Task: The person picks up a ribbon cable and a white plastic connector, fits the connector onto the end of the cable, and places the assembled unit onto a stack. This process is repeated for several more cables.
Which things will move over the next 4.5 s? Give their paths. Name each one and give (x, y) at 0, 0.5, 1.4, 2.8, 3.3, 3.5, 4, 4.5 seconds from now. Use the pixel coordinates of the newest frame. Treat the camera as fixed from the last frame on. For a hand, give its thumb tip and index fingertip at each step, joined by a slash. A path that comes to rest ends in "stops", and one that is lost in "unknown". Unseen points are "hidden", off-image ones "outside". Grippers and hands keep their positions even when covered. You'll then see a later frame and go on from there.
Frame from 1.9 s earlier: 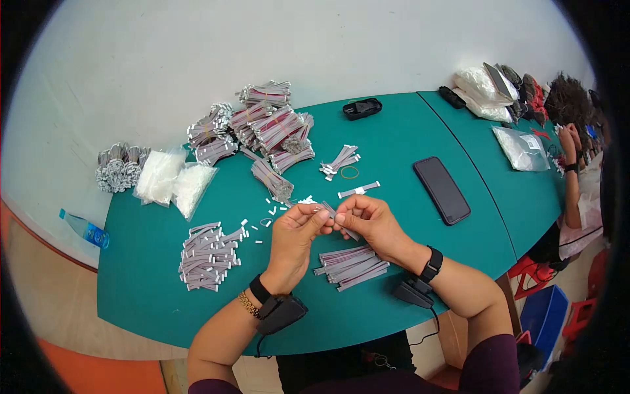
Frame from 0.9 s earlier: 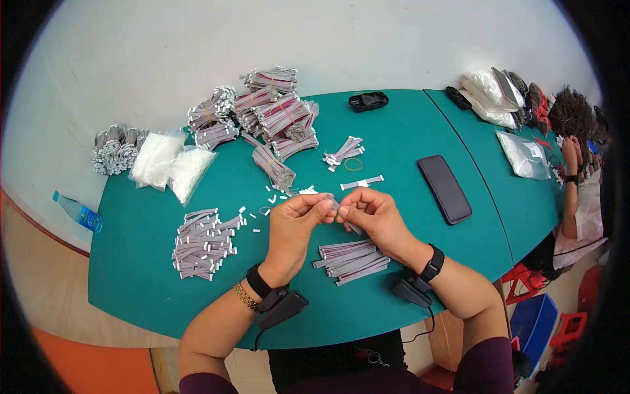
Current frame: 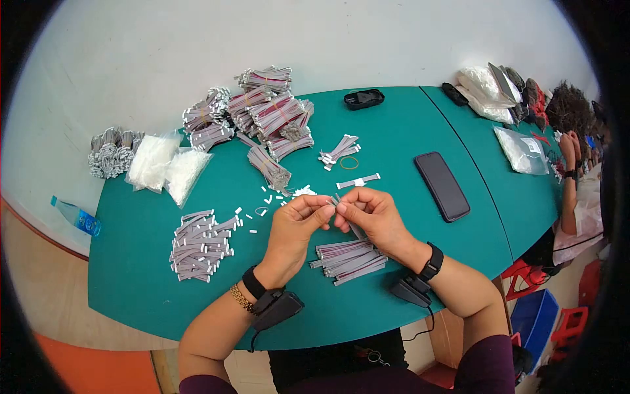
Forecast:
grey ribbon cable: (349, 221) (344, 214) (343, 202) (346, 203) (353, 195) (353, 195) (356, 195) (355, 201)
left hand: (330, 207)/(333, 204) (330, 207)/(331, 204) (331, 205)/(334, 203) (326, 203)/(329, 204) (289, 205)/(291, 197) (303, 206)/(302, 196) (323, 200)/(322, 193) (330, 206)/(334, 195)
right hand: (342, 206)/(339, 210) (340, 211)/(337, 214) (340, 204)/(339, 210) (335, 207)/(338, 211) (344, 198)/(348, 203) (344, 199)/(350, 204) (347, 199)/(354, 205) (345, 206)/(350, 210)

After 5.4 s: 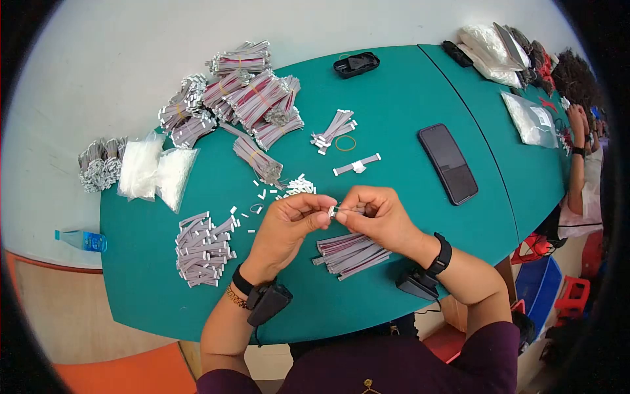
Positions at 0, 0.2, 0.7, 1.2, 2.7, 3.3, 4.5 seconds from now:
grey ribbon cable: (352, 209) (353, 208) (354, 210) (353, 209) (341, 208) stops
right hand: (340, 218)/(344, 220) (340, 218)/(344, 220) (340, 216)/(346, 219) (341, 215)/(351, 220) (343, 204)/(340, 215) stops

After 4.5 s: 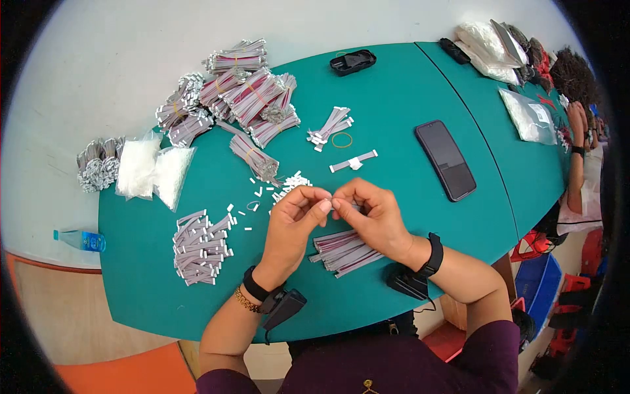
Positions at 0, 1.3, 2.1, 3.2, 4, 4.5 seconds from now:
grey ribbon cable: (336, 204) (336, 204) (335, 215) stops
small white plastic connector: hidden (329, 199) (324, 209) stops
left hand: (327, 204)/(327, 198) (327, 198)/(329, 194) (320, 199)/(319, 213) stops
right hand: (337, 203)/(337, 204) (336, 202)/(337, 204) (333, 208)/(334, 213) (333, 211)/(339, 214) stops

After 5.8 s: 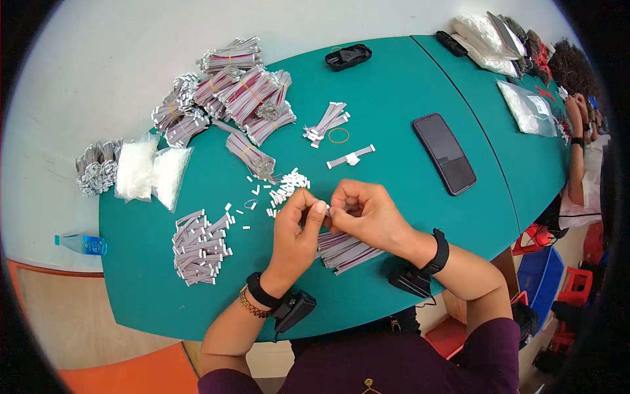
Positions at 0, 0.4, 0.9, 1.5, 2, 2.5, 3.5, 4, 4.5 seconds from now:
left hand: (326, 203)/(321, 217) (323, 202)/(320, 215) (324, 203)/(321, 216) (318, 201)/(321, 213) (320, 201)/(319, 214) (319, 200)/(319, 213) (321, 203)/(315, 214) (317, 201)/(316, 213) (313, 197)/(313, 211)

